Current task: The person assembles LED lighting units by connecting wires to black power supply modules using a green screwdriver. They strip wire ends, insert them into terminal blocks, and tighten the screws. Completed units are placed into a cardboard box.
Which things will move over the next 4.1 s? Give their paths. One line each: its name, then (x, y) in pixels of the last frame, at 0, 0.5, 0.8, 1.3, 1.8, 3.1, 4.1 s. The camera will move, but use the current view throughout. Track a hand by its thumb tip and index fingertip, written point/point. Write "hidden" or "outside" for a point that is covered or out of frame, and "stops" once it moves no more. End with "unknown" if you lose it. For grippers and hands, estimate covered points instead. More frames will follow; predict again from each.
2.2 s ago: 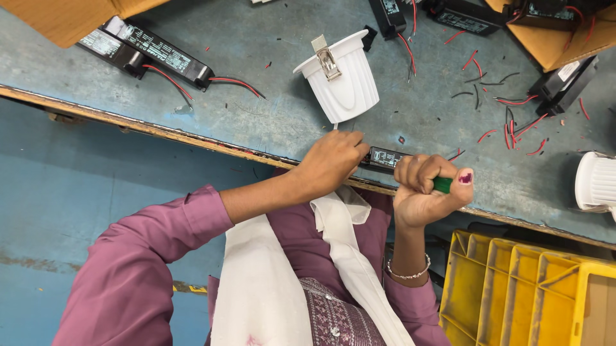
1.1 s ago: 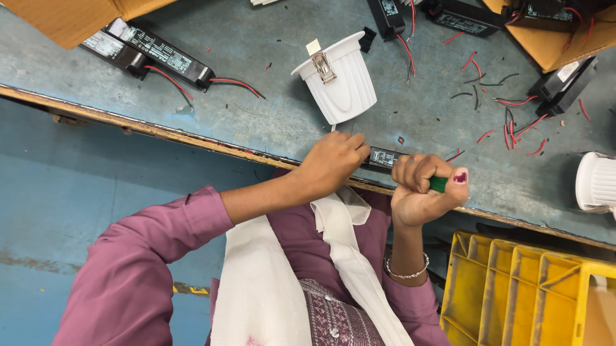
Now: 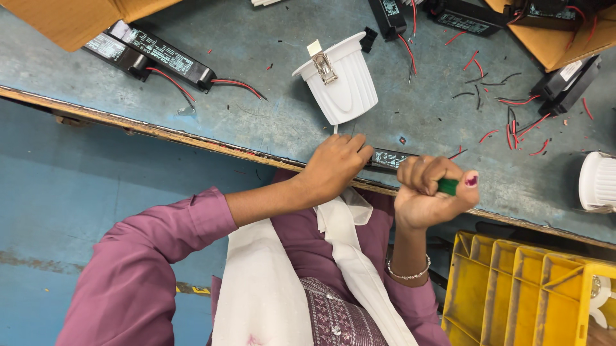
green screwdriver: (446, 185) (400, 171) (385, 175) (492, 175) (463, 183) (457, 178) (453, 176)
right hand: (480, 178)/(434, 192) (375, 164)/(383, 148) (367, 164)/(374, 159) (516, 173)/(471, 182) (503, 179)/(447, 195) (491, 170)/(443, 187) (487, 168)/(439, 183)

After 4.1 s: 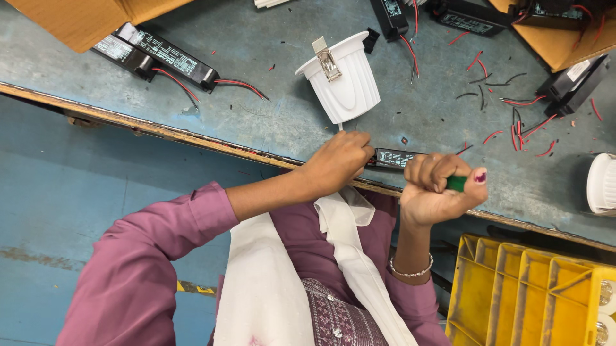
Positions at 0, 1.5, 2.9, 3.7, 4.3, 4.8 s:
green screwdriver: (453, 183) (466, 165) (458, 101) (435, 106) stops
black power supply module: (399, 161) (404, 149) (427, 146) (386, 157) (392, 155) (387, 156)
small black terminal cover: (371, 39) (371, 39) (371, 39) (349, 53) (387, 95) (384, 99)
left hand: (360, 162)/(365, 159) (368, 150)/(371, 145) (377, 143)/(380, 137) (356, 159)/(357, 153) stops
right hand: (487, 175)/(441, 190) (505, 155)/(453, 173) (440, 98)/(446, 85) (347, 62)/(343, 47) (382, 92)/(376, 82) (375, 101)/(379, 86)

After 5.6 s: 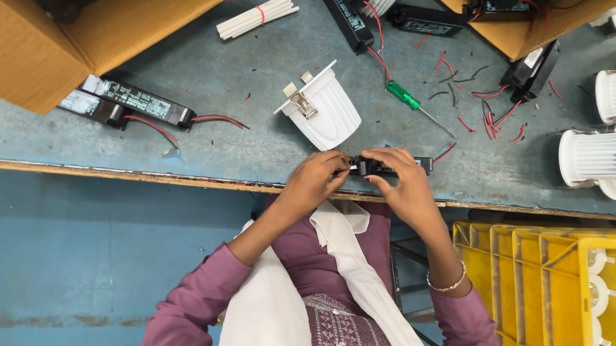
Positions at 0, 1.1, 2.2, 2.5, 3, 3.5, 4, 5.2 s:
white LED downlight: (322, 110) (322, 110) (322, 110) (322, 110) (322, 110) (324, 102) (356, 121) (289, 96)
black power supply module: (395, 165) (388, 169) (381, 176) (385, 171) (380, 168) (375, 172) (374, 177) (353, 187)
small black terminal cover: (365, 165) (361, 166) (356, 170) (357, 165) (355, 165) (354, 168) (354, 174) (340, 189)
left hand: (345, 175)/(343, 167) (349, 174)/(348, 164) (364, 185)/(360, 161) (368, 177)/(362, 154) (311, 149)/(279, 122) (321, 121)/(291, 90) (352, 156)/(331, 120) (237, 132)/(219, 97)
right hand: (366, 181)/(365, 153) (357, 177)/(365, 156) (391, 174)/(399, 164) (399, 166)/(400, 160) (397, 164)/(399, 158) (394, 167)/(395, 160) (395, 169)/(396, 164) (383, 171)/(376, 172)

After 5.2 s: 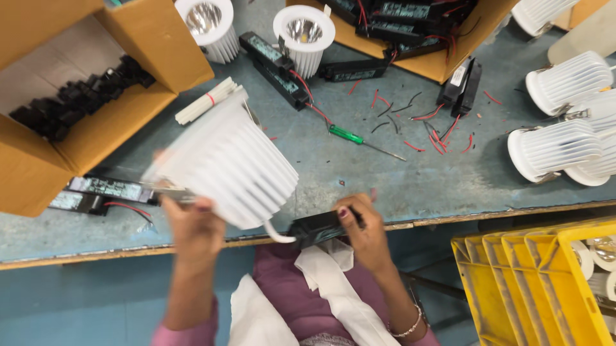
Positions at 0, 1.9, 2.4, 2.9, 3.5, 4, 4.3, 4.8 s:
white LED downlight: (231, 163) hidden outside outside outside hidden hidden hidden
black power supply module: (325, 227) hidden (256, 18) (256, 18) (256, 18) hidden hidden hidden
white LED downlight: (553, 151) (553, 151) (553, 151) (534, 145) (316, 211) (238, 201) (244, 187) (248, 166)
right hand: (344, 208)/(342, 209) (357, 182)/(360, 187) (401, 166)/(405, 163) (524, 135)/(580, 145) (341, 215)/(343, 203) (342, 173)/(334, 169) (332, 184)/(327, 181) (336, 186)/(332, 184)

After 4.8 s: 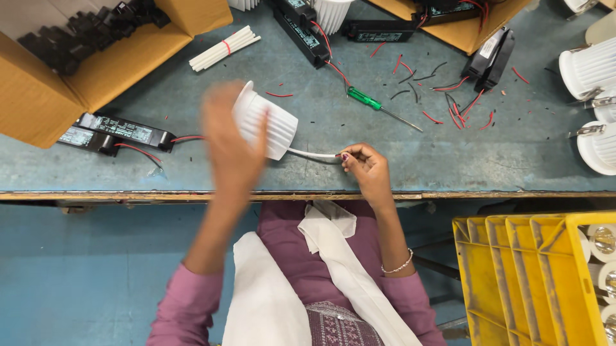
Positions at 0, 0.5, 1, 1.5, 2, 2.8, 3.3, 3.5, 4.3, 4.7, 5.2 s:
black power supply module: (498, 62) (498, 62) (498, 62) (498, 62) (498, 62) (498, 62) (498, 62) (498, 62) (498, 62) (498, 62) (466, 102)
left hand: (273, 120)/(252, 99) (332, 158)/(332, 150) (335, 160)/(333, 156) (335, 161)/(333, 158) (334, 163)/(333, 160) (327, 171)/(328, 169) (331, 171)/(330, 168) (331, 172)/(330, 169) (328, 173)/(326, 171) (325, 171)/(326, 168) (322, 165)/(325, 160)
right hand: (346, 155)/(342, 153) (350, 156)/(349, 153) (351, 161)/(352, 158) (353, 165)/(356, 153) (353, 168)/(353, 166) (348, 169)/(348, 160) (349, 169)/(351, 165) (359, 166)/(360, 161) (388, 143)/(390, 144) (494, 60)/(509, 63) (475, 129)/(481, 116)

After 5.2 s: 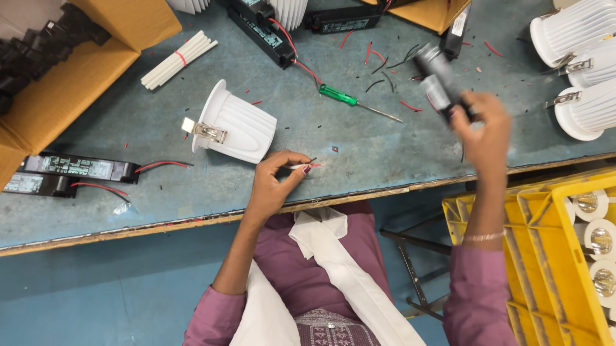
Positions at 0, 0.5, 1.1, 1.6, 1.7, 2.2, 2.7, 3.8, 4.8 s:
green screwdriver: (355, 102) (355, 102) (349, 98) (475, 147) (455, 164) (412, 168) (403, 172) (399, 169) (404, 172)
black power supply module: (443, 85) (347, 157) (343, 169) stops
left hand: (303, 169)/(306, 163) (303, 160)/(305, 154) (302, 174)/(299, 167) (307, 180)/(306, 171) (307, 180)/(306, 171) (310, 182)/(308, 176) (312, 182)/(309, 177) stops
right hand: (454, 110)/(459, 96) (361, 173)/(363, 147) (339, 99)/(338, 76) (501, 121)/(462, 156) (495, 137)/(453, 176) (430, 149)/(414, 179) (418, 153)/(410, 180) (411, 153)/(407, 174) (419, 155)/(411, 177)

